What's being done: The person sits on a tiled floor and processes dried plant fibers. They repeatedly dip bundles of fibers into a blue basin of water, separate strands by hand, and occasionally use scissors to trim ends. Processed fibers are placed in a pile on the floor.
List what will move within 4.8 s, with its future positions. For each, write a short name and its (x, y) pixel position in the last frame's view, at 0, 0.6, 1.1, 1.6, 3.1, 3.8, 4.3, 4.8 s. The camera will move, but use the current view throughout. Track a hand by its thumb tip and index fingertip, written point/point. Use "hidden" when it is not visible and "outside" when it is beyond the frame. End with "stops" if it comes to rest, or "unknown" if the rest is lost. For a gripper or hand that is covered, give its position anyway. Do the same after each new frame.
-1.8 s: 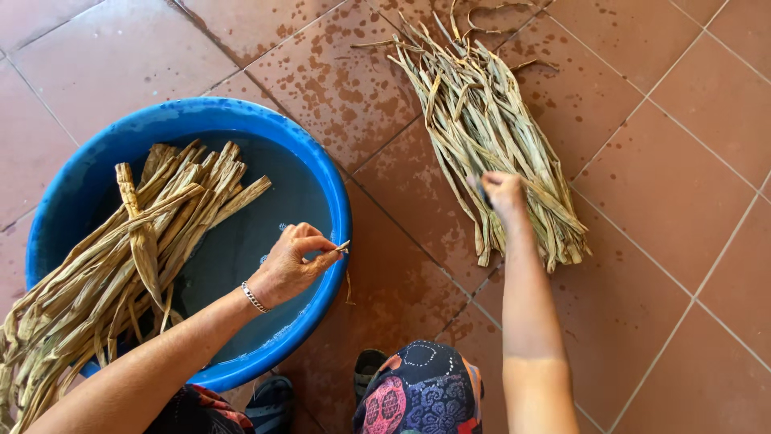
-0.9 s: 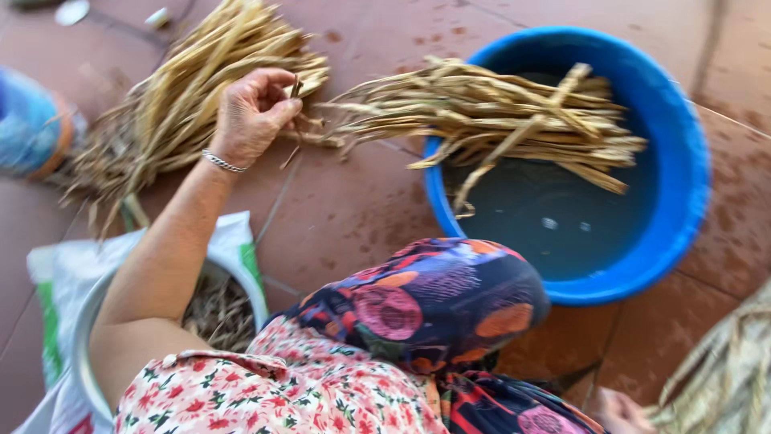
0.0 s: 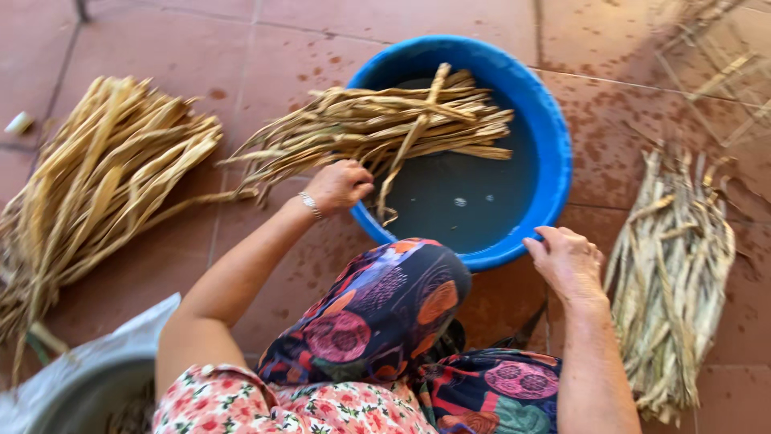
small bunch of tan fiber strands: (413, 133) (434, 108) (460, 193) (472, 199) (460, 182) (473, 192) stops
left hand: (370, 188)/(369, 182) (436, 120)/(438, 107) (441, 198)/(439, 197) (458, 200)/(453, 203) (453, 172)/(453, 167) (468, 199)/(476, 186) (465, 189)/(461, 189) (465, 192)/(470, 183)
right hand: (526, 241)/(536, 230) (508, 236)/(519, 225) (502, 216)/(505, 217) (495, 194)/(487, 193) (470, 197)/(471, 192) (485, 189)/(483, 189) (477, 192)/(472, 192) (489, 184)/(486, 181)

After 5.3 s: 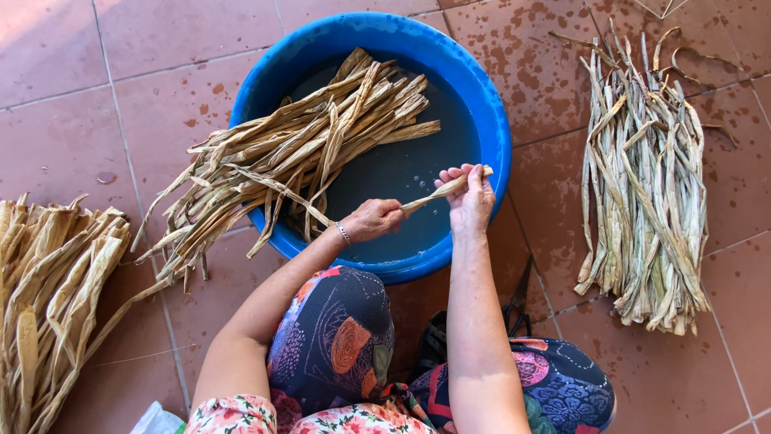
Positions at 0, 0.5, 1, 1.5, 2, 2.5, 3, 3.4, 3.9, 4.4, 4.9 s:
small bunch of tan fiber strands: (422, 201) (439, 174) (456, 179) (474, 187) (526, 204) (518, 189) (385, 203) (400, 199) (392, 208) (366, 194) (410, 194)
left hand: (406, 212)/(407, 218) (445, 175)/(439, 197) (450, 183)/(445, 202) (461, 196)/(455, 217) (438, 221)/(424, 239) (400, 212)/(398, 221) (377, 208)/(377, 211) (385, 205)/(385, 216) (356, 232)/(354, 231) (345, 136)/(339, 126) (383, 209)/(378, 201)
right hand: (480, 167)/(465, 169) (456, 159)/(440, 165) (500, 136)/(489, 142) (538, 141)/(525, 144) (671, 167)/(654, 165) (687, 159)/(660, 153) (403, 195)/(397, 186) (416, 192)/(418, 191) (418, 195)/(415, 175) (396, 197)/(392, 190) (434, 171)/(433, 171)

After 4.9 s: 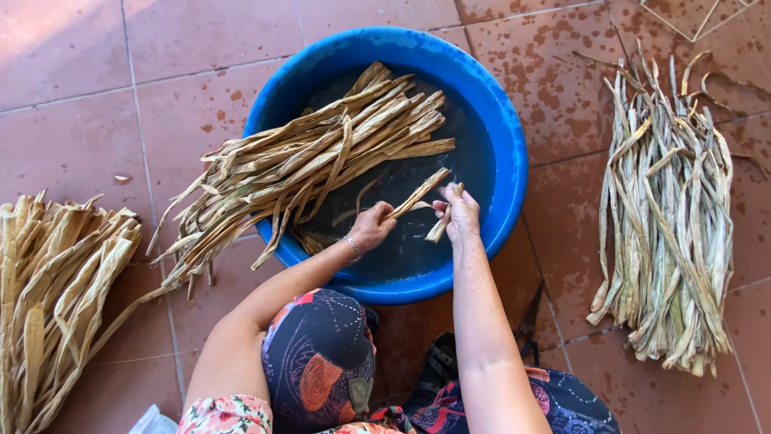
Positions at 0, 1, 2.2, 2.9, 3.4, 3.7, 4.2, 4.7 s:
small bunch of tan fiber strands: (424, 207) (419, 205) (464, 206) (505, 222) (423, 214) (406, 236) (415, 236) (415, 233)
left hand: (395, 222)/(391, 213) (422, 192)/(421, 206) (443, 215)/(440, 236) (413, 243)/(406, 253) (356, 243)/(357, 235) (358, 164)/(348, 155) (399, 229)/(398, 223) (380, 233)/(376, 228)
right hand: (450, 186)/(449, 185) (426, 178)/(417, 181) (534, 150)/(525, 154) (643, 186)/(640, 184) (494, 158)/(492, 154) (404, 201)/(400, 199) (415, 187)/(409, 191) (414, 195)/(421, 194)

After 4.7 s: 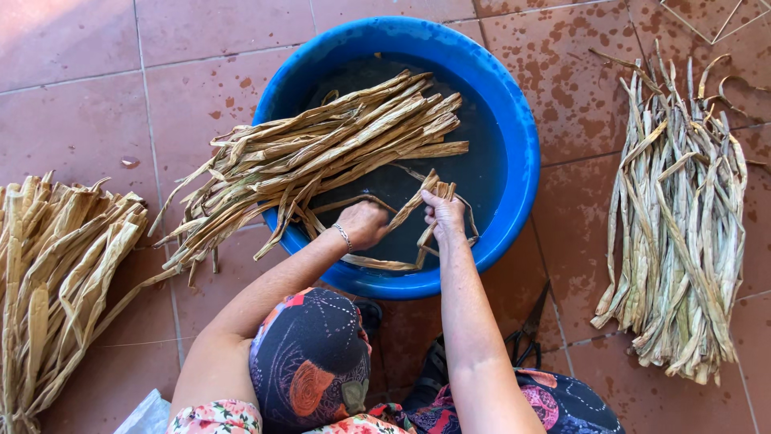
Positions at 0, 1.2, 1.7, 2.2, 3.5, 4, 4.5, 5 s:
small bunch of tan fiber strands: (422, 229) (446, 206) (489, 205) (406, 232) (469, 209) (488, 207) (495, 200) (404, 232)
left hand: (386, 228)/(382, 223) (420, 222)/(415, 230) (391, 228)/(386, 229) (374, 154)/(374, 151) (430, 221)/(425, 223) (421, 227)/(414, 229) (373, 231)/(377, 228) (383, 150)/(372, 145)
right hand: (422, 191)/(429, 190) (495, 167)/(489, 167) (607, 156)/(590, 161) (394, 199)/(395, 202) (529, 168)/(521, 168) (568, 170)/(560, 170) (628, 159)/(616, 161) (408, 197)/(407, 194)

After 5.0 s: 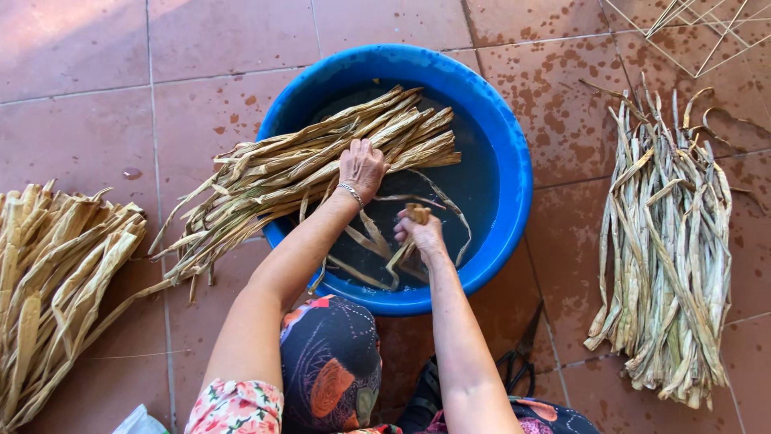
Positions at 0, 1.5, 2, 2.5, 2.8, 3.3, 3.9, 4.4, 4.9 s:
small bunch of tan fiber strands: (404, 250) (425, 244) (456, 226) (507, 228) (533, 213) (413, 236) (427, 241) (423, 241) (421, 241)
left hand: (386, 169)/(375, 163) (428, 212)/(426, 219) (432, 230)/(433, 236) (401, 238)/(398, 244) (362, 234)/(363, 236) (373, 188)/(379, 177) (389, 228)/(387, 225) (425, 211)/(424, 203) (425, 222)/(420, 232)
right hand: (408, 215)/(407, 213) (441, 197)/(436, 196) (501, 186)/(495, 188) (625, 203)/(617, 201) (667, 204)/(653, 204) (429, 205)/(430, 202) (450, 199)/(447, 204) (431, 197)/(428, 194) (436, 199)/(430, 198)

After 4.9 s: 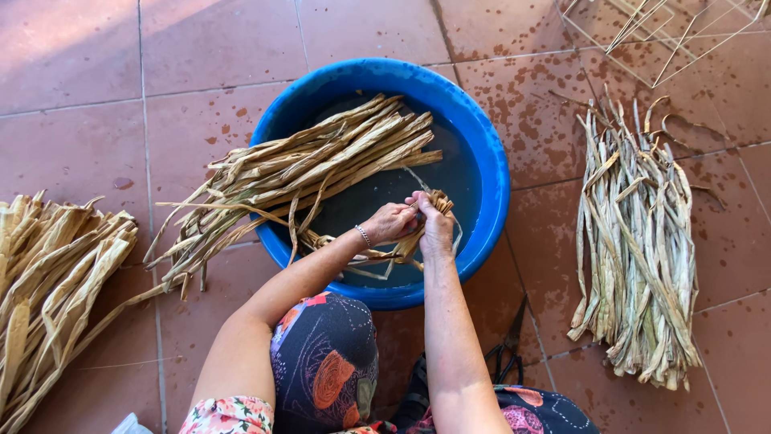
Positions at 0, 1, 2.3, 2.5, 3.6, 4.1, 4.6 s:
small bunch of tan fiber strands: (411, 236) (485, 212) (417, 231) (428, 228) (452, 187) (434, 166) (441, 181)
left hand: (414, 218)/(410, 228) (368, 232)/(363, 235) (390, 211)/(387, 207) (406, 222)/(404, 211) (440, 161)/(435, 172) (442, 155)/(438, 165) (439, 155)/(441, 161)
right hand: (424, 194)/(418, 193) (586, 185)/(584, 186) (447, 189)/(443, 190) (455, 180)/(457, 181) (460, 160)/(453, 159) (430, 161)/(429, 163) (449, 144)/(448, 141)

